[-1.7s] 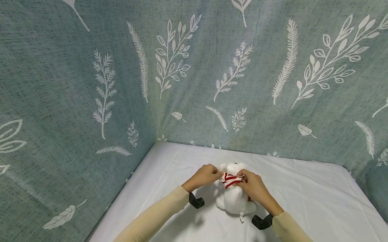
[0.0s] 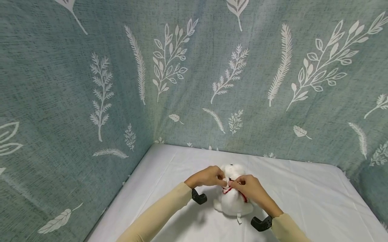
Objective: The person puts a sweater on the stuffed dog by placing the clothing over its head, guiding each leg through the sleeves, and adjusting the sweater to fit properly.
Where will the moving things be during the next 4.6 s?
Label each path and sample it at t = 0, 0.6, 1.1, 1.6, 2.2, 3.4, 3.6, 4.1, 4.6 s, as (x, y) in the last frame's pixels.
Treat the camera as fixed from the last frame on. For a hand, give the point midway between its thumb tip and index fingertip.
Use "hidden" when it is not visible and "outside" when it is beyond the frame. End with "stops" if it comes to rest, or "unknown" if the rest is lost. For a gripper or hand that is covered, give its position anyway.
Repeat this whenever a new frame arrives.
red and white striped sweater: (232, 187) (234, 186) (234, 187) (236, 187) (239, 188) (237, 185) (238, 185) (235, 184) (235, 183)
left hand: (219, 184) (218, 179) (218, 177) (222, 178) (219, 176) (220, 176) (218, 176) (217, 178) (221, 180)
right hand: (226, 183) (235, 188) (233, 187) (233, 184) (239, 188) (244, 175) (244, 183) (237, 185) (236, 182)

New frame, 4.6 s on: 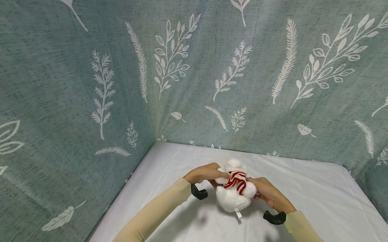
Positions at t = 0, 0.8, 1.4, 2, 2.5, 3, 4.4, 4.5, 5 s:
white stuffed dog: (235, 188) (239, 173) (236, 182) (236, 182) (235, 181) (235, 183) (232, 188) stops
red and white striped sweater: (237, 182) (238, 187) (237, 196) stops
left hand: (224, 178) (223, 177) (223, 182) (223, 182) (220, 181) (222, 164) (227, 179) (229, 179) (232, 174)
right hand: (238, 181) (239, 179) (237, 185) (238, 185) (239, 187) (242, 188) stops

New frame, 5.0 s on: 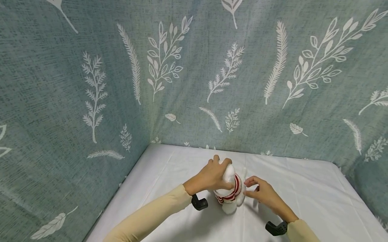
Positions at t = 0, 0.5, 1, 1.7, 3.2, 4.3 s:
red and white striped sweater: (230, 194) (224, 191) (223, 191) (225, 190) stops
left hand: (226, 174) (220, 174) (220, 176) (217, 175) stops
right hand: (238, 187) (238, 182) (228, 182) (240, 191) (235, 191) (231, 183)

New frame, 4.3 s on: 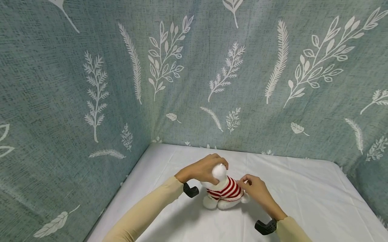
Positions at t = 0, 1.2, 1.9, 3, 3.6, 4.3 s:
white stuffed dog: (222, 188) (222, 188) (219, 184) (225, 180) (236, 177) (236, 178)
red and white striped sweater: (227, 191) (227, 191) (226, 191) (223, 192) (236, 189) (236, 190)
left hand: (217, 175) (217, 176) (204, 160) (213, 176) (222, 177) (223, 177)
right hand: (232, 183) (237, 188) (231, 183) (223, 186) (237, 179) (238, 178)

